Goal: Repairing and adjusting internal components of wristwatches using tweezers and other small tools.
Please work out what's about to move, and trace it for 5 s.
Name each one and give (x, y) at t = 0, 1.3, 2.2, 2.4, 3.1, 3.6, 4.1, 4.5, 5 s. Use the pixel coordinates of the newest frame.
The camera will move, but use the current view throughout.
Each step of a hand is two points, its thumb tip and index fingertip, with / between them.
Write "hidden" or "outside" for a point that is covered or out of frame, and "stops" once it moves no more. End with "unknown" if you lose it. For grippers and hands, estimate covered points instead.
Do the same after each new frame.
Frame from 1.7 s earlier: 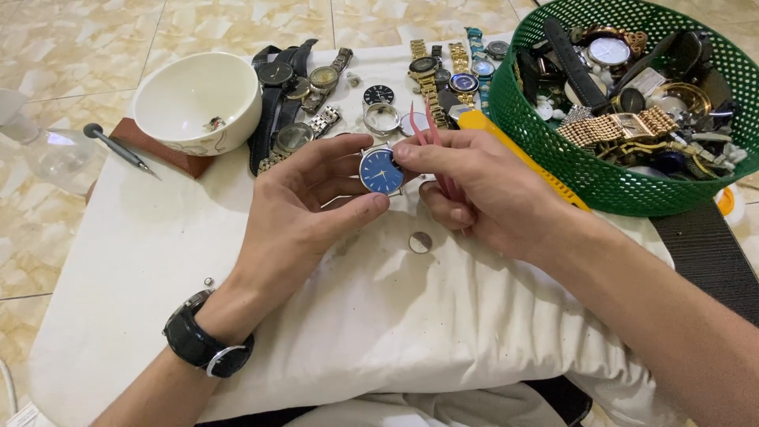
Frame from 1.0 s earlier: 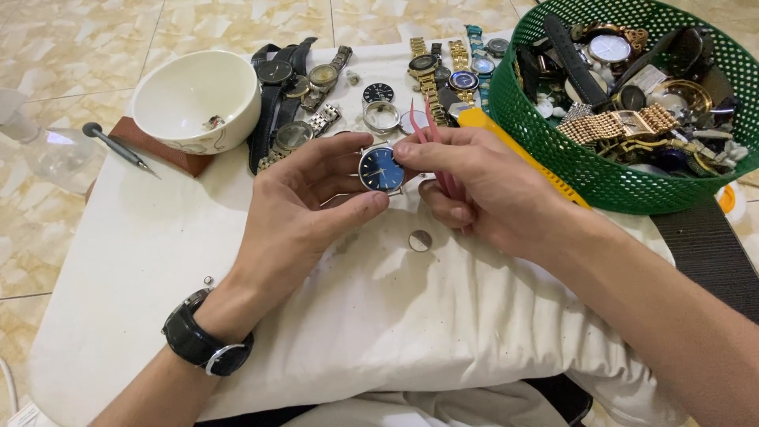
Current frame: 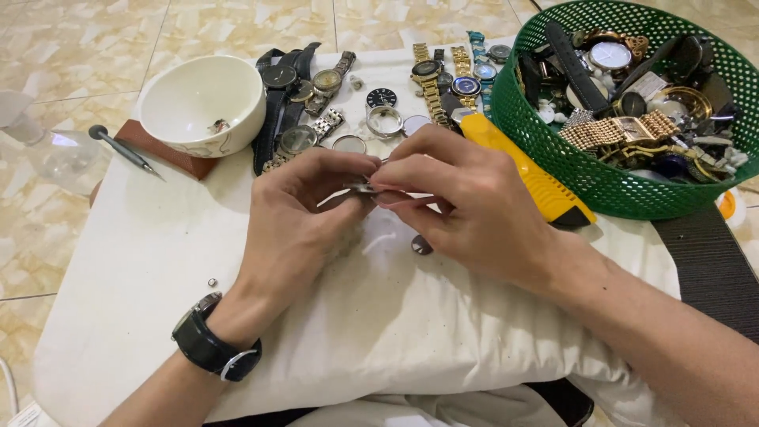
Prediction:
silver watch case with dark blue dial: (365, 189) (383, 189) (385, 201) stops
pink curved tweezers: (417, 199) (449, 148) (426, 159) (439, 172) (429, 147) (393, 136) (424, 132) (440, 166) (437, 173)
white plastic spacer ring: (384, 120) (384, 120) (384, 120) (384, 120) (384, 120) (384, 120) (380, 122) (367, 164) (380, 186)
left hand: (363, 207)/(376, 167) (396, 226)/(380, 143) (390, 226)/(380, 163) (390, 226)/(378, 158) (388, 217)/(358, 155) (394, 212)/(347, 148) (369, 198)/(323, 123) (382, 201)/(362, 142) (382, 216)/(385, 168)
right hand: (393, 199)/(376, 183) (410, 166)/(410, 178) (419, 163)/(405, 163) (425, 180)/(411, 165) (421, 148)/(411, 138) (410, 139)/(401, 132) (422, 139)/(407, 134) (431, 170)/(418, 168) (439, 180)/(420, 178)

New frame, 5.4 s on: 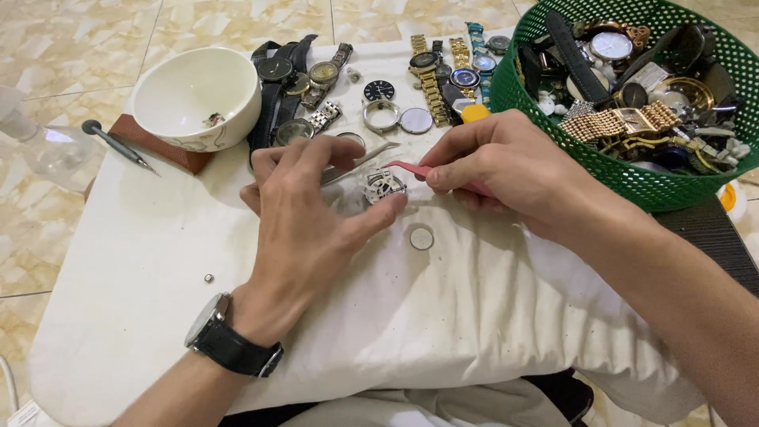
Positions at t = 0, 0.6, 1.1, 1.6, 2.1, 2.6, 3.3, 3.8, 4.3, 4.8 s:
pink curved tweezers: (439, 176) (441, 162) (442, 164) (441, 163) (438, 168) (440, 170) (443, 176) (457, 140) (474, 123) (469, 131)
left hand: (400, 205)/(361, 155) (392, 220)/(380, 184) (400, 215)/(383, 181) (398, 210)/(378, 178) (392, 204)/(382, 188) (394, 204)/(384, 186) (387, 203)/(380, 189) stops
right hand: (435, 179)/(420, 180) (449, 169)/(433, 171) (445, 172)/(430, 172) (445, 171)/(433, 172) (451, 174)/(438, 167) (450, 178)/(436, 173) (448, 178)/(432, 174) (468, 142)/(452, 141) (485, 123)/(487, 114) (479, 138)/(487, 116)

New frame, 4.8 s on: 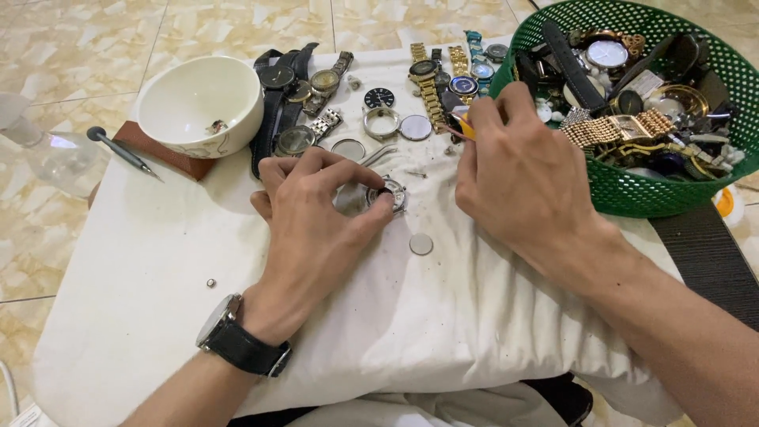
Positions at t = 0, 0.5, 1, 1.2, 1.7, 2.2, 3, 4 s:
pink curved tweezers: (467, 134) (462, 134) (445, 137) (446, 135) (455, 133) (443, 125) (439, 131) (441, 134)
left hand: (392, 204)/(380, 195) (393, 204)/(381, 198) (395, 199)/(381, 193) (393, 202)/(381, 194) (397, 197)/(383, 181) (410, 159)/(388, 131) (373, 114)/(366, 87) (363, 82)/(370, 85)
right hand: (477, 141)/(485, 119) (472, 147)/(478, 119) (454, 144)/(455, 129) (455, 139)/(455, 124) (464, 141)/(470, 122) (456, 132)/(458, 113) (451, 133)/(452, 120) (451, 134)/(450, 124)

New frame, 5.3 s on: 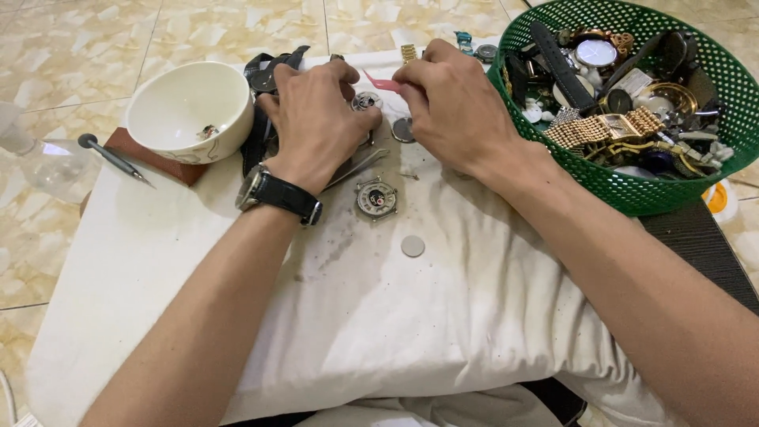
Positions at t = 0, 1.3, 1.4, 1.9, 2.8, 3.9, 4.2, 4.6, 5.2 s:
left hand: (374, 115)/(354, 87) (381, 113)/(352, 68) (381, 113)/(352, 69) (381, 112)/(351, 69) (381, 110)/(353, 65) (384, 109)/(358, 95) (381, 106)/(353, 94) (381, 105)/(354, 92) (385, 103)/(354, 87)
right hand: (404, 85)/(399, 81) (424, 82)/(410, 82) (428, 82)/(411, 85) (430, 84)/(406, 91) (424, 82)/(405, 91) (424, 85)/(398, 94) (414, 73)/(399, 81) (418, 73)/(401, 77) (411, 76)/(395, 83)

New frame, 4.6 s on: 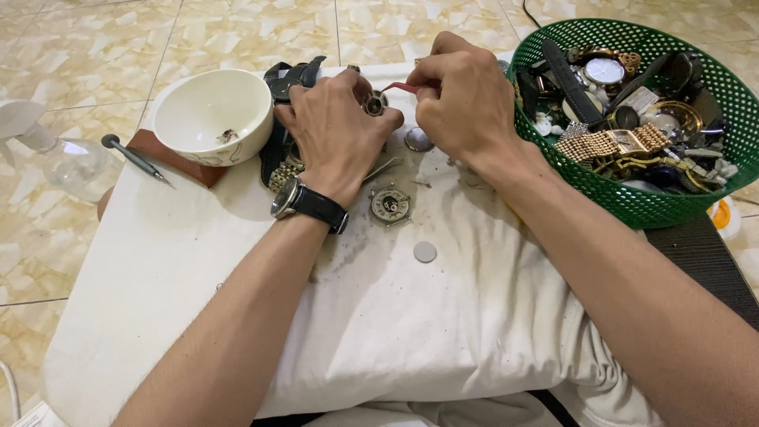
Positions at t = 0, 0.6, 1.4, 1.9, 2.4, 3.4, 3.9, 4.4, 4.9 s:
pink curved tweezers: (414, 89) (412, 93) (411, 94) (412, 90) (409, 88) (409, 125) stops
watch movement with black dial: (375, 103) (375, 103) (375, 101) (374, 97) (370, 94) (367, 133) stops
left hand: (394, 114)/(368, 100) (398, 112)/(368, 96) (402, 110)/(369, 101) (399, 107)/(366, 71) (326, 171)/(325, 136) (375, 156)/(355, 96) (376, 148)/(354, 97) (375, 146)/(355, 98) (373, 142)/(351, 88)
right hand: (433, 84)/(415, 88) (425, 87)/(409, 93) (420, 87)/(402, 96) (428, 84)/(405, 89) (423, 81)/(404, 89) (421, 120)/(403, 118) (424, 125)/(408, 120) (424, 124)/(410, 122) (421, 123)/(402, 119)

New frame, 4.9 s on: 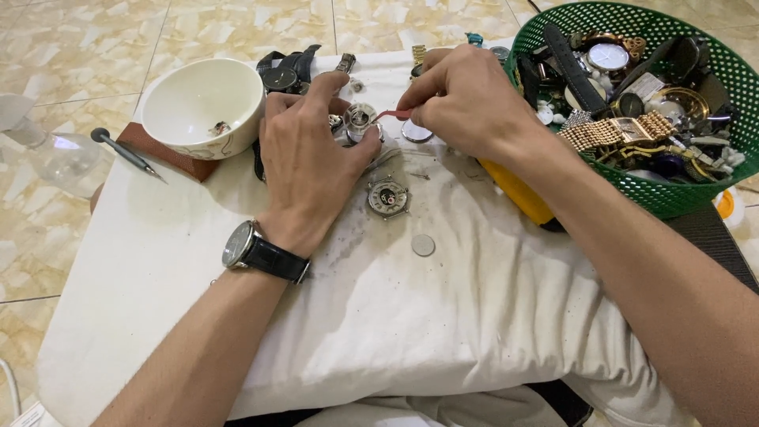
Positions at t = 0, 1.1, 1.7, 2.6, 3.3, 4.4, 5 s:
left hand: (368, 133)/(345, 76) (368, 130)/(351, 79) (374, 128)/(349, 64) (377, 128)/(339, 71) (380, 133)/(343, 72) (380, 125)/(347, 78) (379, 122)/(344, 81)

